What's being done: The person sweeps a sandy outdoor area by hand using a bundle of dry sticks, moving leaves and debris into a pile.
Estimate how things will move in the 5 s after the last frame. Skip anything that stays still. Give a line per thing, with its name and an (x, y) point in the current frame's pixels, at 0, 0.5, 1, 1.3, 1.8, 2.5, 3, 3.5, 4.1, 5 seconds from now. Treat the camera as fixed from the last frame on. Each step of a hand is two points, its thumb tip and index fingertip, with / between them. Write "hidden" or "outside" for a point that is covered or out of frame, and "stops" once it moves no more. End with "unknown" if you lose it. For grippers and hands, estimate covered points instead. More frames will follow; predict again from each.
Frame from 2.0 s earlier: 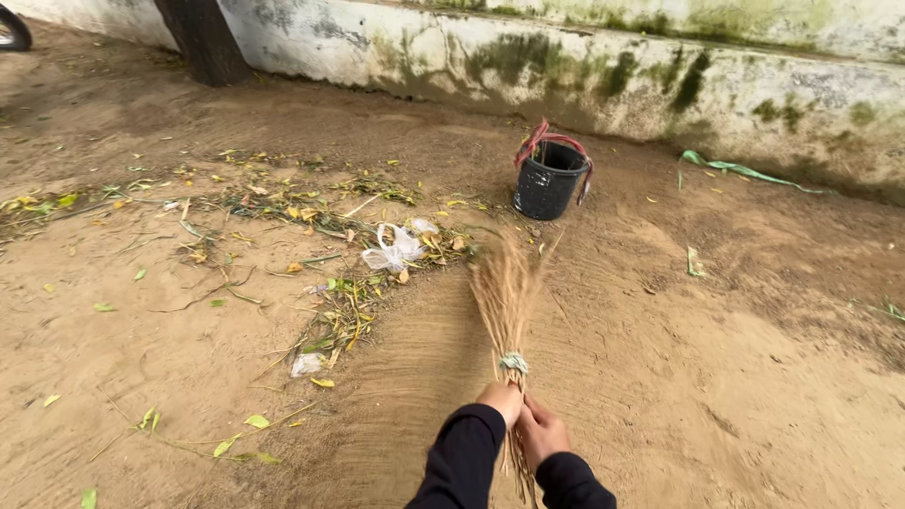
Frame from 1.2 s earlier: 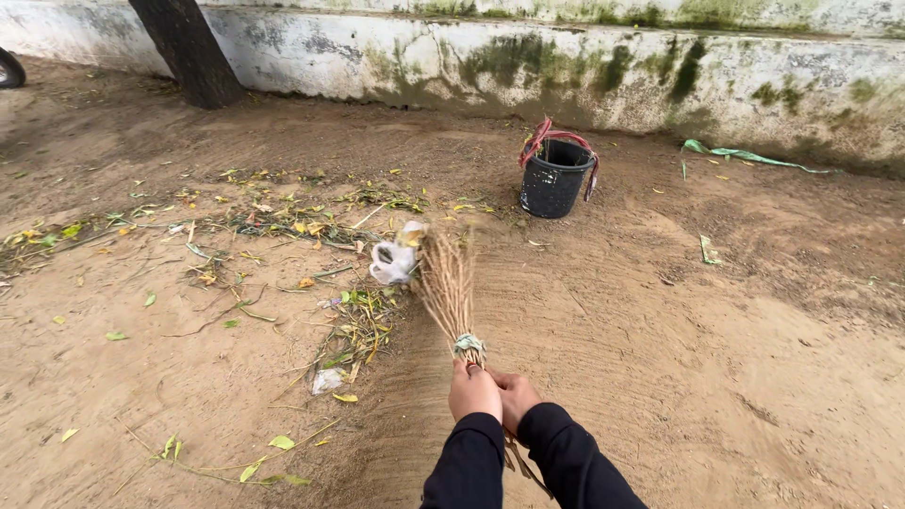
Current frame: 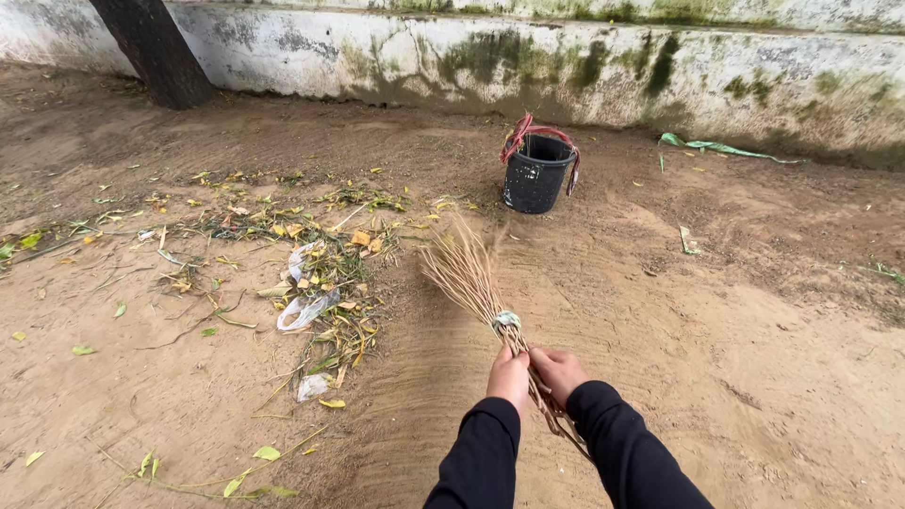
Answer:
bundle of dry sticks (hand broom): (499, 315) (511, 312) (512, 302) (506, 287) (472, 299) (457, 276) (483, 268) (525, 261) (470, 258) (489, 250)
left hand: (524, 355)/(523, 345) (531, 350)/(519, 333) (529, 335)/(519, 316) (521, 342)/(505, 323) (491, 338)/(482, 324) (473, 305)/(469, 298) (492, 298)/(498, 293) (508, 288)/(505, 285) (490, 282)/(468, 274) (490, 295)/(483, 287)
right hand: (533, 358)/(529, 359) (541, 348)/(535, 353) (537, 342)/(532, 350) (529, 342)/(528, 333) (504, 340)/(500, 335) (484, 316)/(483, 311) (499, 296)/(496, 308) (539, 295)/(537, 301) (505, 296)/(502, 287) (503, 287)/(507, 282)

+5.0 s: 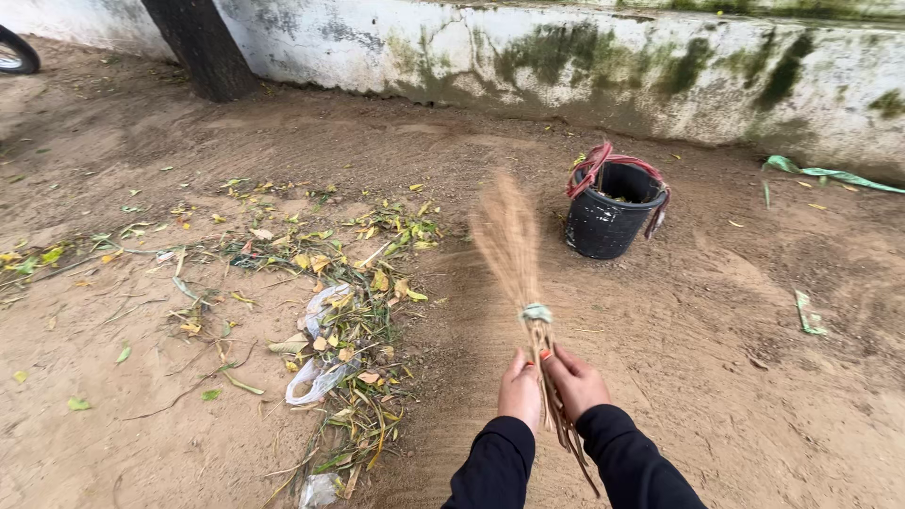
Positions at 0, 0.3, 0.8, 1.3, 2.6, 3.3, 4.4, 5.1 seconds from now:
bundle of dry sticks (hand broom): (533, 305) (508, 320) (499, 328) (492, 334) (496, 328) (474, 318) (442, 328) (462, 326)
left hand: (529, 365)/(522, 348) (522, 364)/(507, 343) (511, 363)/(499, 344) (498, 385)/(489, 358) (493, 372)/(488, 359) (482, 358)/(469, 337) (449, 357)/(439, 349) (468, 352)/(463, 338)
right hand: (547, 359)/(552, 347) (531, 362)/(528, 356) (518, 366)/(517, 356) (499, 379)/(502, 375) (502, 374)/(500, 376) (490, 369)/(495, 356) (458, 374)/(466, 372) (480, 365)/(480, 366)

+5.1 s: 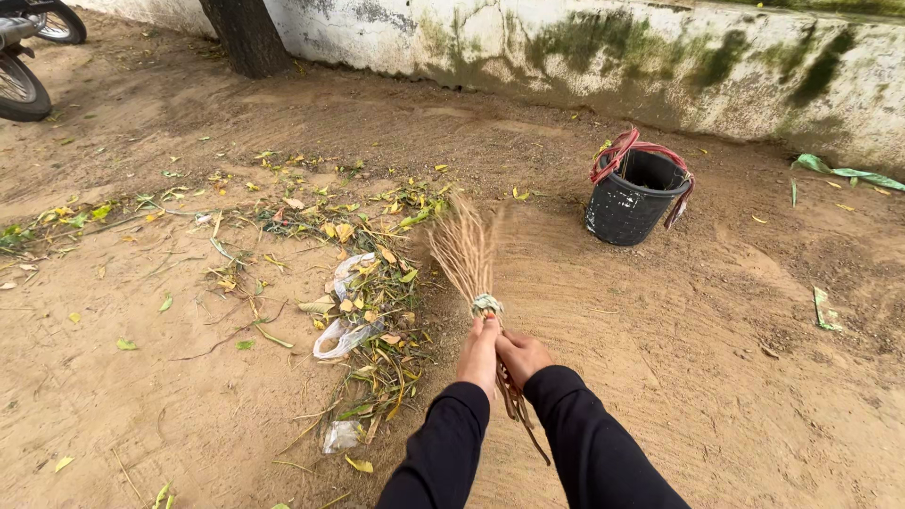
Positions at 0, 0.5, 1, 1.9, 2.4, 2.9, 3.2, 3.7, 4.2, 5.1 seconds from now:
bundle of dry sticks (hand broom): (484, 298) (521, 286) (487, 292) (504, 288) (506, 284) (542, 279) (502, 282) (512, 277) (502, 265) (525, 275)
left hand: (490, 320)/(483, 309) (513, 315)/(509, 306) (501, 319)/(499, 311) (515, 334)/(491, 316) (525, 317)/(505, 303) (543, 300)/(542, 315) (513, 298)/(514, 306) (519, 302)/(521, 307) (517, 292)/(506, 287) (530, 297)/(534, 304)
right hand: (498, 336)/(496, 338) (522, 316)/(528, 309) (507, 337)/(508, 319) (521, 337)/(521, 321) (536, 328)/(527, 316) (551, 309)/(547, 313) (531, 322)/(525, 314) (526, 315)/(522, 316) (530, 314)/(524, 304) (537, 313)/(542, 305)

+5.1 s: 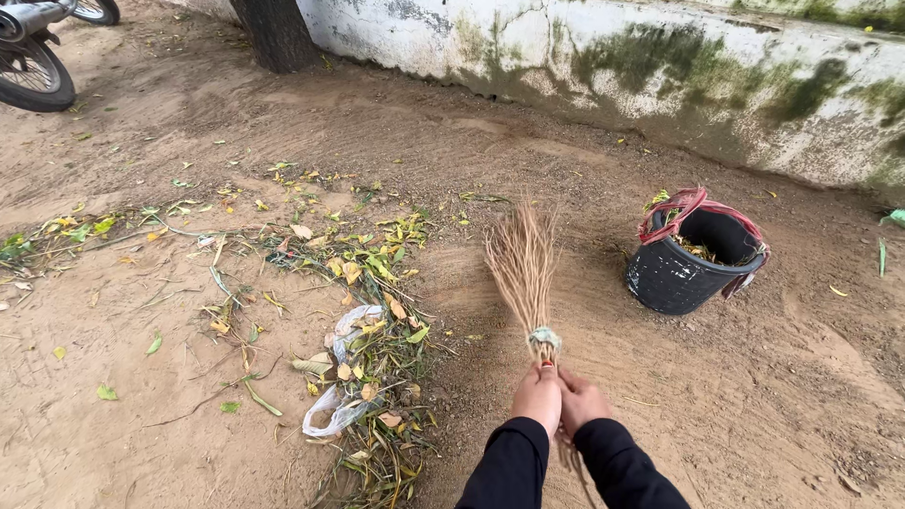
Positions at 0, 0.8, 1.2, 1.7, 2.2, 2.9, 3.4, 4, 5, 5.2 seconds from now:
bundle of dry sticks (hand broom): (540, 331) (505, 322) (492, 324) (493, 325) (529, 317) (495, 321) (490, 293) (502, 277) (482, 277) (503, 268)
left hand: (543, 363)/(547, 367) (506, 356)/(512, 354) (514, 357)/(509, 353) (515, 358)/(512, 353) (542, 352)/(530, 343) (502, 367)/(505, 362) (498, 340)/(493, 325) (509, 324)/(515, 313) (500, 308)/(486, 295) (519, 306)/(506, 291)
right hand: (550, 378)/(557, 364) (512, 373)/(513, 361) (531, 384)/(526, 364) (525, 378)/(522, 369) (543, 361)/(539, 353) (509, 365)/(508, 355) (506, 338)/(505, 329) (519, 325)/(516, 314) (514, 312)/(511, 305) (533, 307)/(528, 302)

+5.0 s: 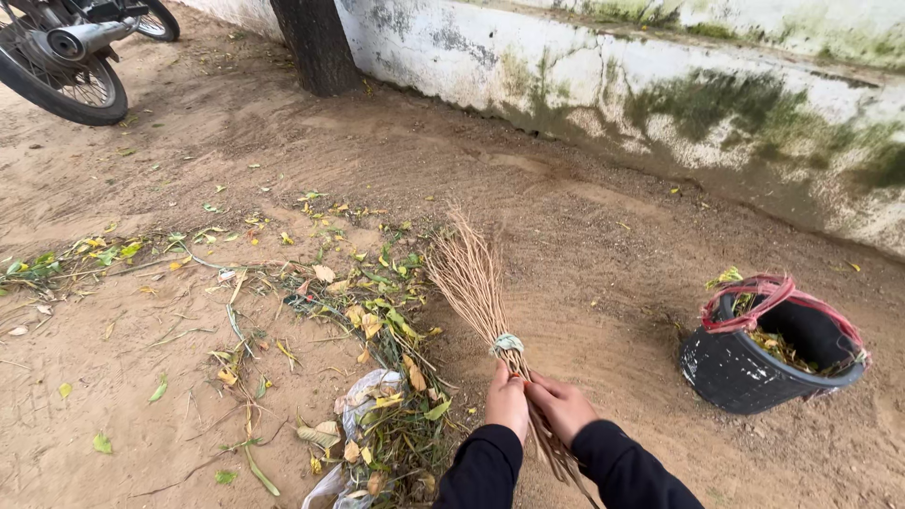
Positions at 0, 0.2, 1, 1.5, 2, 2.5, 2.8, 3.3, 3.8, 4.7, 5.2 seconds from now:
bundle of dry sticks (hand broom): (501, 336) (525, 328) (538, 328) (506, 324) (505, 317) (512, 328) (517, 307) (499, 305) (503, 287) (470, 270) (473, 283)
left hand: (517, 374)/(504, 354) (539, 374)/(526, 352) (542, 385)/(544, 367) (523, 376)/(507, 355) (521, 354)/(503, 333) (530, 360)/(524, 342) (535, 348)/(520, 330) (521, 334)/(502, 319) (523, 311)/(514, 302) (484, 292)/(470, 279) (489, 311)/(491, 301)
right hand: (532, 383)/(530, 371) (554, 379)/(549, 369) (552, 376)/(552, 367) (537, 380)/(535, 363) (536, 363)/(531, 354) (540, 370)/(534, 359) (547, 357)/(541, 341) (540, 344)/(528, 339) (527, 316)/(520, 326) (499, 298)/(493, 312) (495, 311)/(490, 315)

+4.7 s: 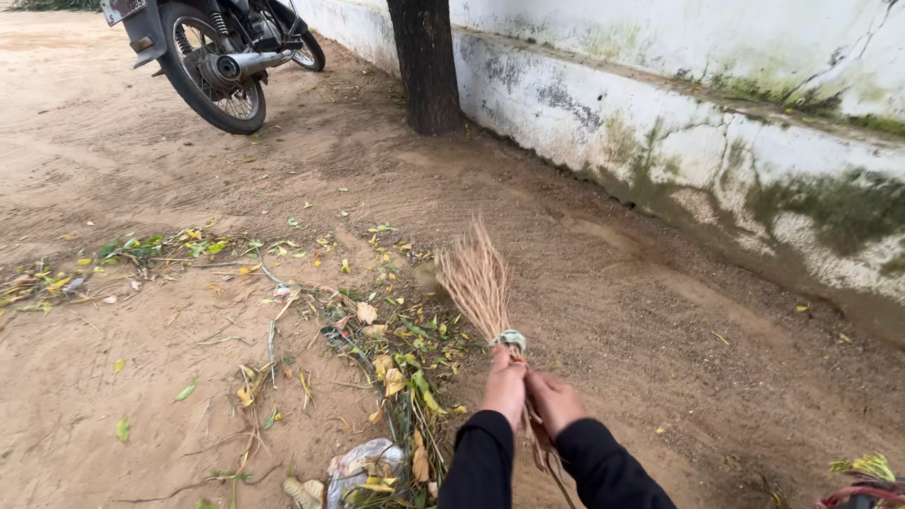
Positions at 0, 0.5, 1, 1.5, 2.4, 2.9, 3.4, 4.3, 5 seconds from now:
bundle of dry sticks (hand broom): (505, 334) (506, 349) (520, 333) (485, 331) (500, 326) (462, 337) (466, 336) (467, 338) (450, 335)
left hand: (514, 363)/(504, 344) (516, 386)/(521, 374) (522, 377)/(525, 354) (498, 371)/(483, 352) (499, 373)/(492, 355) (478, 366)/(469, 358) (475, 365)/(473, 354) (482, 363)/(472, 360) (465, 360)/(456, 356)
right hand: (530, 374)/(522, 387) (524, 387)/(519, 389) (532, 376)/(531, 373) (514, 380)/(511, 371) (507, 371)/(513, 358) (492, 389)/(494, 374) (484, 377)/(483, 376) (497, 379)/(490, 378) (480, 376)/(472, 374)

